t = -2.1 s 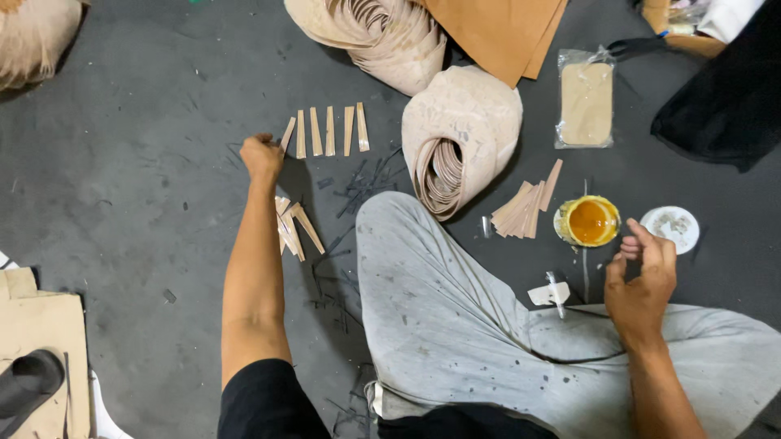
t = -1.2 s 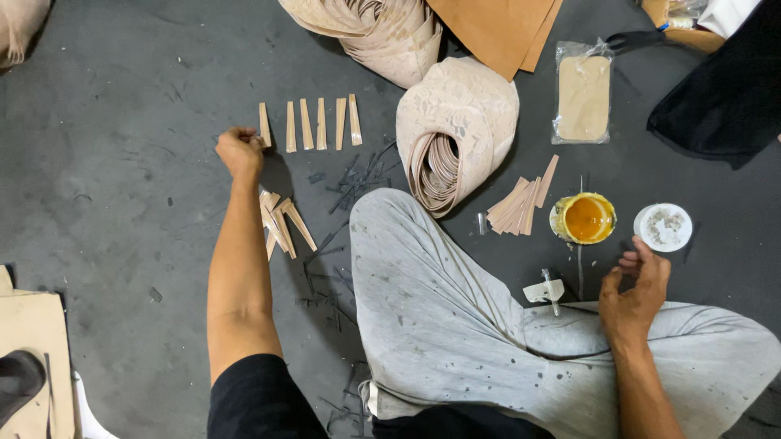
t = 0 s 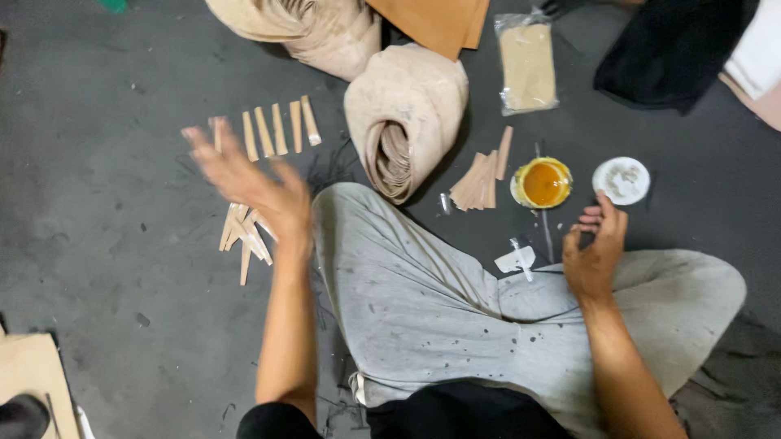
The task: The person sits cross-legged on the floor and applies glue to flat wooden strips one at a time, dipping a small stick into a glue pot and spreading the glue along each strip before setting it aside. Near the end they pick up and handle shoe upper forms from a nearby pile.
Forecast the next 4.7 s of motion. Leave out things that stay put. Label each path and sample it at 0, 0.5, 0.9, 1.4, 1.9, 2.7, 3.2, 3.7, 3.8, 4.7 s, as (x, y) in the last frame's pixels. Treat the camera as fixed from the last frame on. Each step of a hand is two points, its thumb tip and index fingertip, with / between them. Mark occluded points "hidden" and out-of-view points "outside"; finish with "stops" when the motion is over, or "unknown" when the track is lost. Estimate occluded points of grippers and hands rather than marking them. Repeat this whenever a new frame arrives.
tapered tan strip: (504, 152) (511, 143) (500, 110) (500, 207) (517, 226) (538, 234) (553, 251) (529, 225) (520, 222) (230, 118)
left hand: (276, 172)/(226, 132) (519, 138)/(503, 135) (508, 103)/(497, 104) (494, 218)/(480, 184) (507, 251)/(507, 218) (530, 262)/(532, 217) (546, 280)/(548, 228) (516, 250)/(518, 208) (507, 243)/(508, 205) (222, 128)/(223, 121)
right hand: (580, 230)/(599, 194) (592, 236)/(621, 199) (592, 236)/(626, 200) (571, 214)/(553, 186) (578, 217)/(565, 206) (593, 280)/(566, 273) (605, 255)/(570, 228) (579, 283)/(537, 279) (576, 287)/(537, 287) (561, 224)/(555, 191)

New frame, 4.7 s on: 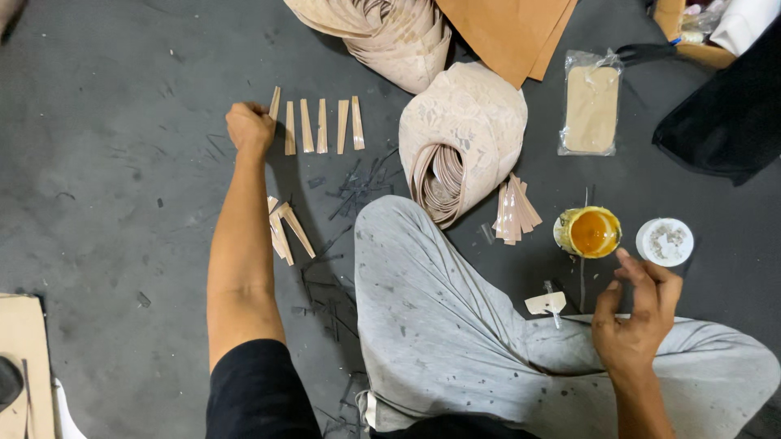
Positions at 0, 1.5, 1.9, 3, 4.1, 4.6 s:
tapered tan strip: hidden (533, 207) (442, 270) (377, 303) (565, 323) (584, 328)
bunch of tan strips: (515, 209) (515, 209) (508, 220) (425, 312) stops
left hand: (265, 115)/(267, 108) (532, 212)/(531, 204) (438, 269)/(430, 266) (374, 306)/(372, 302) (560, 337)/(563, 295) (578, 343)/(583, 296)
right hand: (619, 286)/(625, 253) (640, 306)/(665, 276) (536, 246)/(566, 209) (441, 320)/(472, 267) (642, 331)/(623, 307) (645, 388)/(621, 375)

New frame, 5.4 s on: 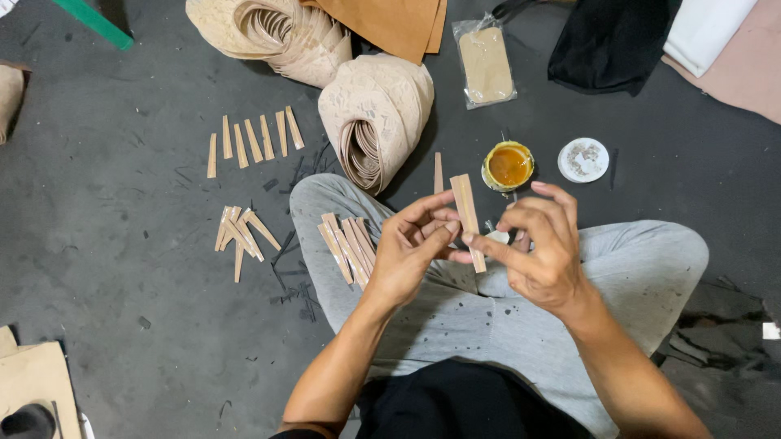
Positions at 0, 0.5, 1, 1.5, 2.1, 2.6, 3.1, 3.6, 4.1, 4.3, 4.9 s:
tapered tan strip: (469, 223) (401, 193) (234, 184) stops
tapered tan strip: (438, 173) (438, 173) (438, 173) (438, 173) (436, 174) (491, 198) (458, 204) (443, 205) (467, 211) (475, 216) (485, 222)
left hand: (451, 227)/(456, 194) (383, 198)/(379, 170) (224, 184)/(222, 179) (215, 190)/(212, 180) (362, 226)/(369, 207) (460, 209)/(459, 202) (451, 223)/(452, 211) (437, 224)/(435, 200) (466, 233)/(461, 193) (472, 240)/(468, 194) (477, 247)/(472, 194)
right hand: (509, 245)/(470, 238) (483, 244)/(448, 243) (481, 206)/(462, 184) (466, 206)/(453, 179) (442, 192)/(454, 141) (467, 223)/(483, 155) (526, 177)/(519, 141) (535, 186)/(516, 170) (501, 214)/(482, 179) (498, 210)/(470, 179) (522, 211)/(481, 182)

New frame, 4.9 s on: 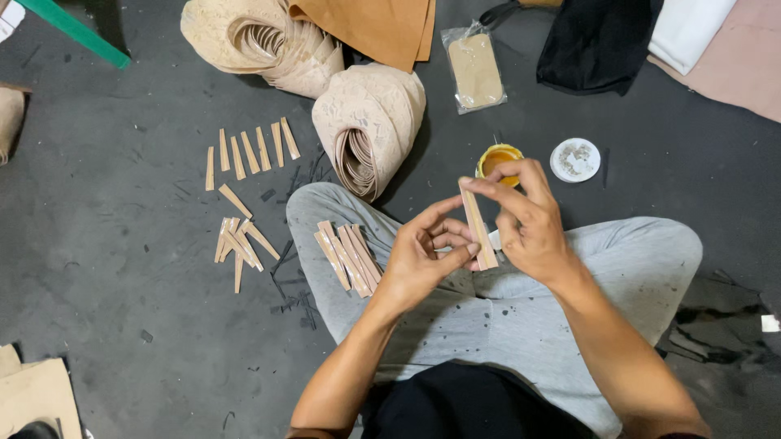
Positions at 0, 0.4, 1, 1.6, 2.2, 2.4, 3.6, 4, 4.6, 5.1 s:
tapered tan strip: (477, 224) (441, 203) (238, 196) (248, 198) stops
tapered tan strip: hidden hidden hidden (323, 256) (319, 248) (337, 257) (432, 228) (467, 226) (463, 226) (450, 223)
left hand: (469, 249)/(463, 197) (436, 220)/(433, 183) (238, 197)/(230, 194) (268, 229)/(265, 220) (318, 252)/(312, 249) (337, 265)/(333, 260) (423, 225)/(427, 213) (455, 224)/(456, 196) (456, 231)/(453, 195) (435, 218)/(439, 189)
right hand: (511, 213)/(469, 186) (497, 239)/(456, 233) (496, 218)/(474, 194) (385, 250)/(382, 205) (352, 276)/(346, 219) (355, 249)/(367, 196) (527, 190)/(515, 188) (499, 215)/(468, 191) (509, 226)/(472, 208) (498, 243)/(453, 248)

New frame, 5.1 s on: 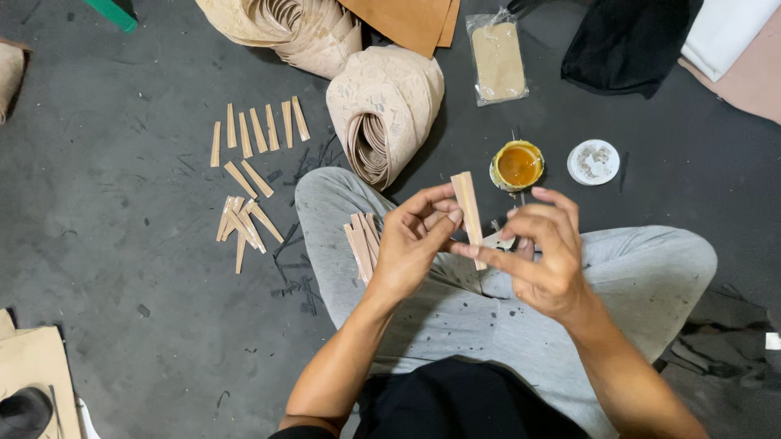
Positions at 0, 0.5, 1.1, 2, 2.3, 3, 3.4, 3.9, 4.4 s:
tapered tan strip: (470, 221) (251, 166) (271, 177) stops
tapered tan strip: hidden hidden hidden (338, 246) (339, 257) (419, 224) (431, 228) (462, 231) (447, 223)
left hand: (455, 214)/(461, 184) (241, 162)/(236, 157) (256, 175)/(254, 169) (351, 254)/(337, 232) (336, 243)/(334, 225) (412, 228)/(414, 212) (423, 232)/(423, 207) (453, 233)/(454, 198) (439, 226)/(438, 189)
right hand: (519, 245)/(473, 248) (525, 230)/(496, 213) (493, 223)/(475, 197) (372, 264)/(376, 207) (372, 262)/(378, 212) (521, 188)/(507, 154) (536, 192)/(517, 174) (495, 221)/(466, 189) (503, 249)/(468, 244)

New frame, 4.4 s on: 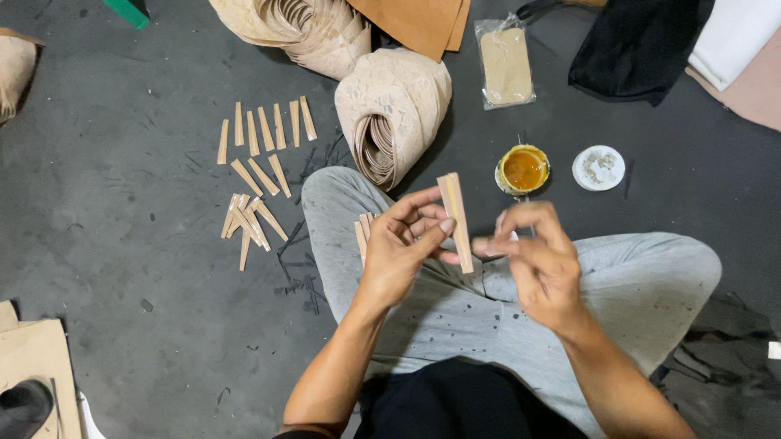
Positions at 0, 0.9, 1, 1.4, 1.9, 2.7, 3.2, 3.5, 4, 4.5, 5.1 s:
tapered tan strip: (458, 223) (404, 209) (329, 186) (290, 174) stops
tapered tan strip: hidden hidden hidden hidden hidden (360, 261) (388, 239) (448, 235) (453, 226) (457, 226) (469, 235)
left hand: (447, 226)/(446, 190) (384, 205)/(384, 180) (312, 190)/(310, 171) (284, 167)/(280, 159) (270, 181)/(270, 170) (355, 246)/(351, 240) (388, 245)/(387, 230) (423, 235)/(425, 212) (444, 233)/(449, 214) (447, 232)/(445, 198) (458, 239)/(458, 201)
right hand: (511, 251)/(477, 244) (483, 263)/(451, 261) (492, 249)/(451, 247) (488, 233)/(461, 217) (443, 237)/(428, 204) (384, 256)/(403, 203) (405, 255)/(423, 196) (453, 228)/(466, 197) (544, 196)/(521, 167) (549, 193)/(536, 179) (513, 235)/(474, 220)

